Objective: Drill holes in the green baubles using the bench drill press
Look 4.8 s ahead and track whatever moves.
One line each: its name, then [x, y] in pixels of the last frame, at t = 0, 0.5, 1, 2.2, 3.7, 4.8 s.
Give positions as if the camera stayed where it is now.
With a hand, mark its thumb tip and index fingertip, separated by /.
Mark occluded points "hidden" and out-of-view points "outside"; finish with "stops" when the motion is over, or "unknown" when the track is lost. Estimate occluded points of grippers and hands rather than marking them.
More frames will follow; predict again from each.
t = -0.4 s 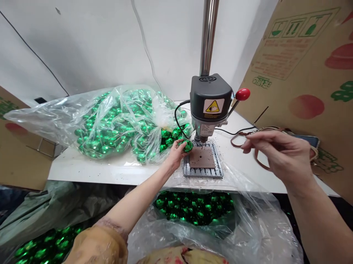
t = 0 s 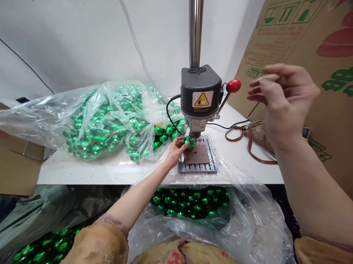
drill press feed lever with red knob: [229, 92] [226, 94] hidden [219, 121] [221, 116] [224, 116]
shiny green bauble: [190, 143] [195, 147] [196, 149] [197, 149] hidden hidden
shiny green bauble: hidden hidden hidden hidden [164, 135] [192, 145]
left hand: [190, 141]/[185, 139] [197, 149]/[193, 141] [200, 154]/[195, 144] [200, 154]/[196, 144] [168, 145]/[173, 143] [193, 147]/[189, 140]
right hand: [260, 82]/[259, 74] [228, 72]/[226, 81] unknown

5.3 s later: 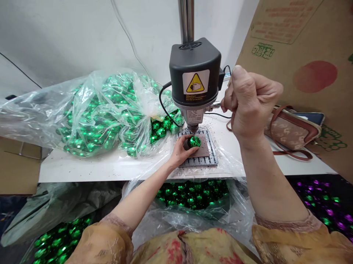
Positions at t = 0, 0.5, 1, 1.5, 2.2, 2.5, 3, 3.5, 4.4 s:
drill press feed lever with red knob: [222, 105] [222, 110] [221, 113] [222, 107] [224, 97] [225, 87] [225, 88] [225, 93] [225, 94]
shiny green bauble: [194, 142] [195, 142] [194, 142] [194, 142] [196, 141] [196, 141] hidden hidden [186, 185]
left hand: [199, 148]/[193, 137] [198, 147]/[193, 137] [199, 147]/[193, 137] [198, 147]/[192, 138] [116, 171]/[82, 185] unknown
right hand: [236, 65]/[234, 106] [236, 100]/[233, 128] [231, 116]/[234, 135] unknown

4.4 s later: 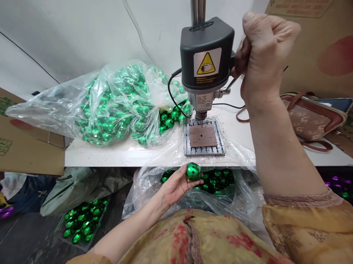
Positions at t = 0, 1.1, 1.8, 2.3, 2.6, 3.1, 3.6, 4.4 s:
drill press feed lever with red knob: [235, 76] [235, 76] [236, 74] [236, 75] [235, 76] [232, 89] [231, 92] hidden
shiny green bauble: hidden [169, 120] [191, 130] [199, 131] [201, 131] stops
left hand: [189, 166]/[195, 167] [170, 125]/[174, 119] [190, 128]/[188, 123] [204, 134]/[198, 126] [207, 136]/[201, 125] stops
right hand: [245, 15]/[244, 52] [244, 17]/[242, 55] [239, 6]/[241, 54] [243, 9]/[242, 53] [245, 7]/[245, 55] [251, 68]/[243, 105] [245, 87]/[245, 114] unknown

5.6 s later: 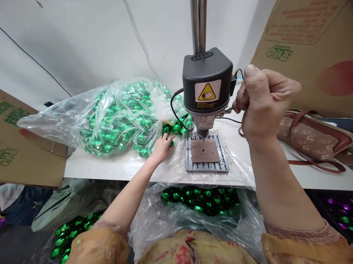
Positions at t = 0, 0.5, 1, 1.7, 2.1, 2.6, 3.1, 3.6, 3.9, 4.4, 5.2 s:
drill press feed lever with red knob: [234, 109] [235, 108] [239, 107] [239, 108] [237, 109] [235, 114] [233, 117] [236, 105] stops
shiny green bauble: [169, 142] [178, 136] [198, 143] [204, 146] [204, 147] [205, 146] [204, 147] [200, 151] hidden hidden hidden
shiny green bauble: hidden hidden hidden hidden hidden hidden hidden hidden hidden [186, 130] [187, 140]
left hand: [172, 144]/[172, 137] [176, 133]/[176, 129] [201, 148]/[196, 137] [210, 152]/[203, 140] [210, 152]/[203, 141] [210, 152]/[203, 140] [210, 153]/[203, 141] [208, 157]/[200, 147] [203, 197]/[204, 182] [188, 135]/[188, 129] [183, 137]/[184, 133]
right hand: [249, 66]/[245, 103] [250, 68]/[248, 104] [252, 67]/[248, 105] [251, 69]/[253, 104] [250, 76]/[247, 112] [250, 108]/[249, 133] [239, 127]/[250, 144] [238, 55]/[244, 93] [240, 56]/[243, 94] [243, 55]/[244, 95] [249, 54]/[246, 96]

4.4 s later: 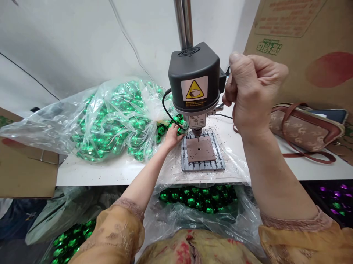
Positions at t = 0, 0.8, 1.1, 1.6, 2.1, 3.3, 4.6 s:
drill press feed lever with red knob: [224, 103] [226, 104] [227, 103] [227, 104] [226, 110] [225, 106] [228, 106]
shiny green bauble: [181, 130] [182, 140] [192, 143] [199, 146] [199, 145] [199, 177] hidden
left hand: [183, 135]/[183, 128] [178, 137]/[178, 133] [195, 145]/[189, 137] [204, 151]/[197, 139] [205, 150]/[197, 140] [204, 182]/[200, 170] [198, 144]/[192, 137]
right hand: [228, 49]/[233, 92] [234, 47]/[235, 93] [234, 45]/[235, 93] [234, 46]/[236, 93] [241, 89]/[237, 123] [232, 63]/[235, 101] [242, 69]/[239, 106]

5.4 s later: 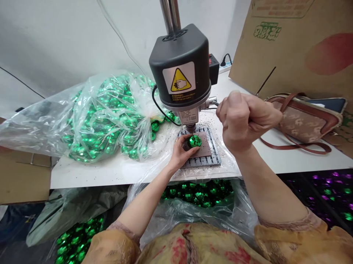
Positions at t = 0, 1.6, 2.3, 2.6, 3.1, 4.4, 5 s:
drill press feed lever with red knob: [219, 106] [214, 99] [218, 100] [218, 100] [219, 101] [219, 108] [217, 99]
shiny green bauble: hidden hidden [190, 136] [192, 139] [194, 141] [195, 141] [191, 153]
left hand: [199, 146]/[192, 136] [159, 127]/[162, 121] [192, 142]/[187, 131] [196, 146]/[191, 133] [199, 146]/[191, 136] [199, 148]/[192, 136] [198, 158]/[190, 149]
right hand: [235, 93]/[234, 125] [223, 40]/[228, 92] [224, 44]/[233, 95] [224, 41]/[233, 94] [231, 51]/[232, 98] [227, 114]/[242, 134] [217, 38]/[230, 89]

